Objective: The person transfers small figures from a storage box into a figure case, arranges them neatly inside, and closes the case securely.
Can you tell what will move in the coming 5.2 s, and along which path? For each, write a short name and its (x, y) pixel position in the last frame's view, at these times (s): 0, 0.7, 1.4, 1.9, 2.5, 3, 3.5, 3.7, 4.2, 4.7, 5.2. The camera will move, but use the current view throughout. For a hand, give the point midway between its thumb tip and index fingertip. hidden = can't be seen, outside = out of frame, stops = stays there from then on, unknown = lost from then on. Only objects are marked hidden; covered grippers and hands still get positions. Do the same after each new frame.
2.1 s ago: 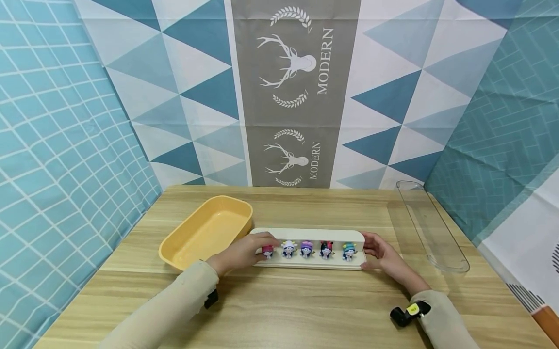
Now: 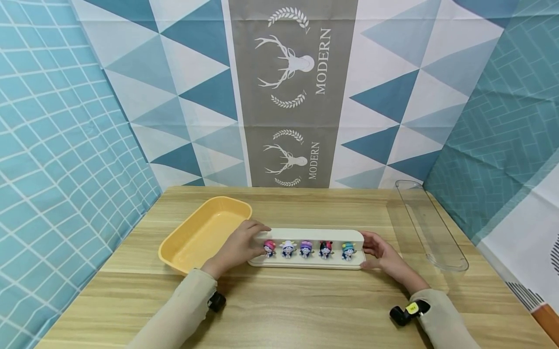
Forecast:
left hand: (262, 244) (257, 237) (251, 239) (248, 245) (245, 247) stops
right hand: (356, 250) (355, 251) (355, 250) (355, 250) (355, 250) (356, 250) (356, 251) (356, 251) (355, 251) (360, 249) (369, 234)

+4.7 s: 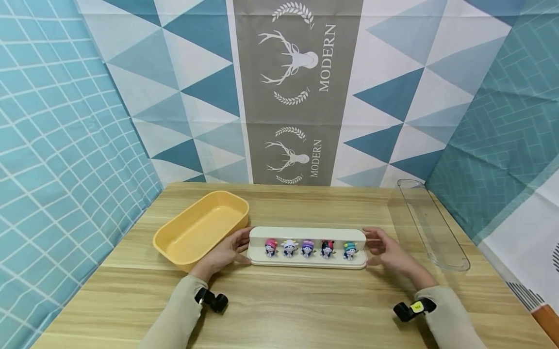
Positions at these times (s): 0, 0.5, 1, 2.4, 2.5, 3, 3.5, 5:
clear plastic case lid: (427, 227) (427, 227) (427, 227) (427, 227) (427, 227) (426, 226) (427, 226) (386, 200)
right hand: (361, 248) (371, 233) (397, 216) (420, 225) (421, 226) (425, 231) (425, 233) (402, 216)

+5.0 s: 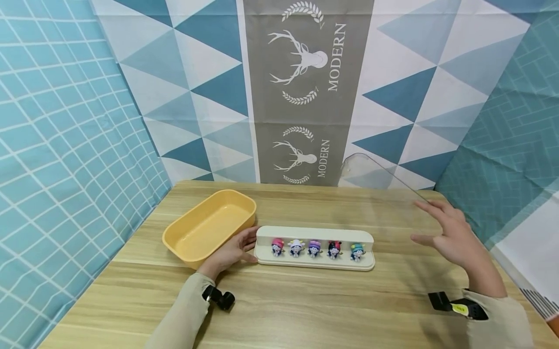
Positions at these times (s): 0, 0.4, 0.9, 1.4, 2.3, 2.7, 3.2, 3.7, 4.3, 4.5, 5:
clear plastic case lid: (395, 202) (375, 199) (357, 198) (340, 202) (321, 224) (317, 224) (314, 232) stops
right hand: (411, 218) (399, 217) (383, 217) (372, 218) (346, 227) (340, 228) (332, 235) (332, 237) stops

